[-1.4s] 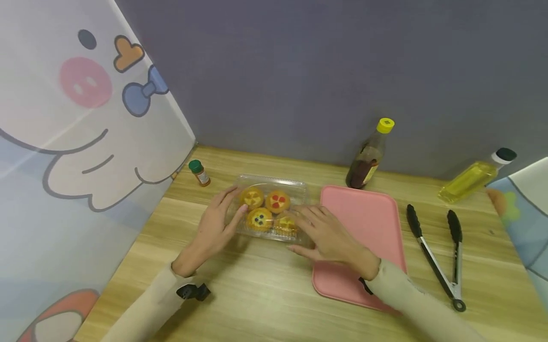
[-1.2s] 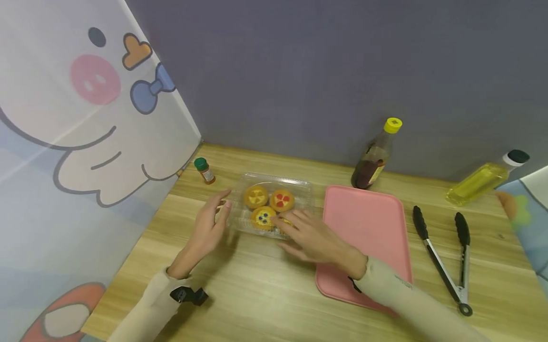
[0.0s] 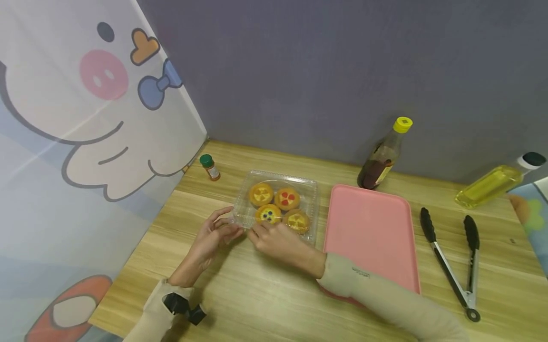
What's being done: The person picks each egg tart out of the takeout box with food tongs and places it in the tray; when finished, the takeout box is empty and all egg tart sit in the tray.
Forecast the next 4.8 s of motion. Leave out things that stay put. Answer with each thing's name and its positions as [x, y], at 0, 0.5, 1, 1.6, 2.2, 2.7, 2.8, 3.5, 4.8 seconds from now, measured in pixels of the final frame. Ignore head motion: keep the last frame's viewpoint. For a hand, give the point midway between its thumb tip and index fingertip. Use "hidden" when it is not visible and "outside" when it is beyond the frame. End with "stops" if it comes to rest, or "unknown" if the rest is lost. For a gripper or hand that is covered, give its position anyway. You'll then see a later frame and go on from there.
left hand: [230, 220] [230, 221] [232, 221] [230, 224] [230, 225] [230, 224] [230, 223] [230, 206] [236, 196]
right hand: [252, 235] [243, 231] [242, 229] [239, 230] [237, 227] [243, 213] [249, 207] [314, 198] [323, 172]

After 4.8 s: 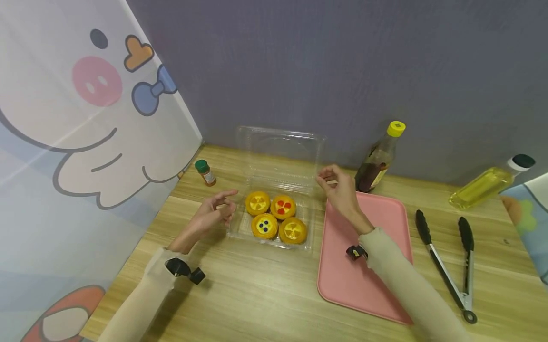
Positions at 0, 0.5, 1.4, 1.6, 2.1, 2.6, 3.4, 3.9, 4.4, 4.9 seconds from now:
black-tipped metal food tongs: [452, 261] [452, 261] [452, 261] [452, 261] [452, 261] [452, 261] [451, 260] [452, 260] [442, 249] [387, 231]
right hand: [319, 176] [320, 179] [324, 184] [330, 189] [362, 210] [422, 241] [463, 260] [461, 264] [449, 249] [393, 236]

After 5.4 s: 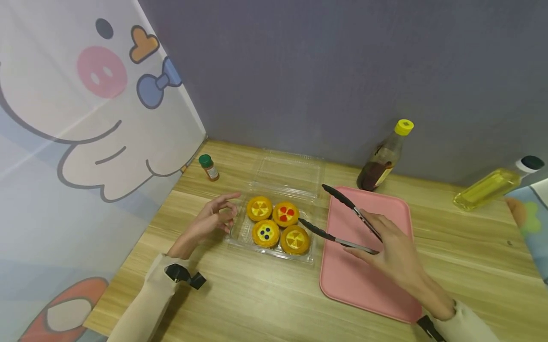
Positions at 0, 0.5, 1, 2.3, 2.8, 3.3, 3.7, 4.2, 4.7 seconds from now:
black-tipped metal food tongs: [353, 232] [337, 227] [329, 225] [325, 223] [323, 228] [318, 227] [319, 228] [327, 225] [353, 219]
egg tart with red berries: [285, 215] [285, 215] [285, 215] [288, 214] [287, 213] [284, 211] [285, 211] [291, 204] [315, 194]
right hand: [357, 233] [334, 231] [325, 228] [321, 229] [317, 230] [313, 231] [313, 231] [325, 229] [354, 224]

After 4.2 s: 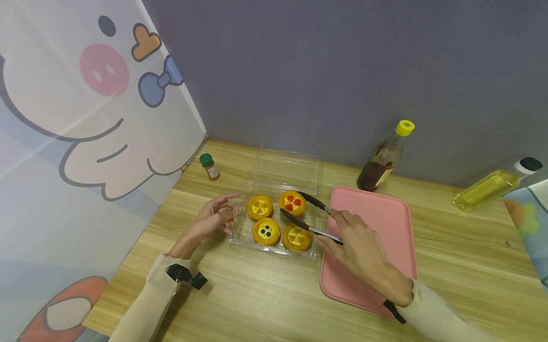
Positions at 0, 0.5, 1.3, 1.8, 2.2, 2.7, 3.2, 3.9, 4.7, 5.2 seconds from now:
black-tipped metal food tongs: [328, 224] [353, 219] [385, 222] [382, 225] [381, 224] [380, 221] [375, 217] [336, 223] [321, 225] [313, 225]
egg tart with red berries: [292, 203] [316, 194] [352, 196] [351, 201] stops
right hand: [326, 228] [355, 224] [389, 227] [388, 230] [386, 228] [386, 227] [379, 222] [339, 227] [315, 230] [308, 231]

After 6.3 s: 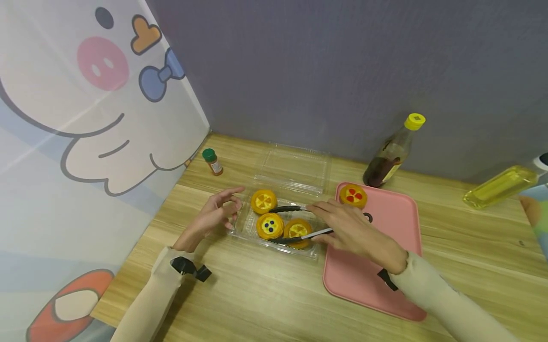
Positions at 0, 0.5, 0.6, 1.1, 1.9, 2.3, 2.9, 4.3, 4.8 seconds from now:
black-tipped metal food tongs: [315, 222] [312, 222] [312, 222] [313, 222] [321, 222] [340, 223] [392, 219] [434, 229] [433, 228]
egg tart with blueberries: [270, 226] [270, 226] [270, 226] [269, 225] [277, 217] [295, 212] [349, 200] [393, 206] [393, 205]
right hand: [310, 227] [306, 226] [306, 226] [306, 228] [318, 226] [341, 228] [400, 227] [443, 235] [441, 233]

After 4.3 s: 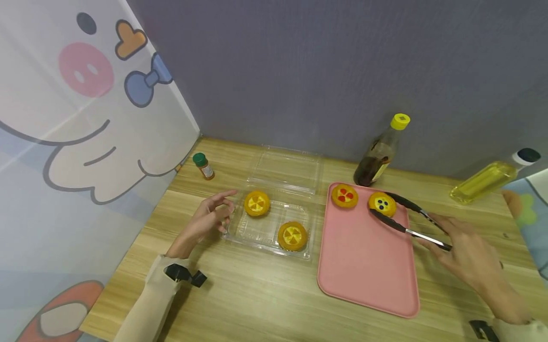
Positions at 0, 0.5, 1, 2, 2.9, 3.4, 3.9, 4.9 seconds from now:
black-tipped metal food tongs: [422, 225] [421, 224] [421, 224] [360, 218] [308, 218] [295, 215] stops
right hand: [431, 231] [429, 229] [429, 229] [369, 225] [307, 220] [292, 218] [296, 221] [290, 221]

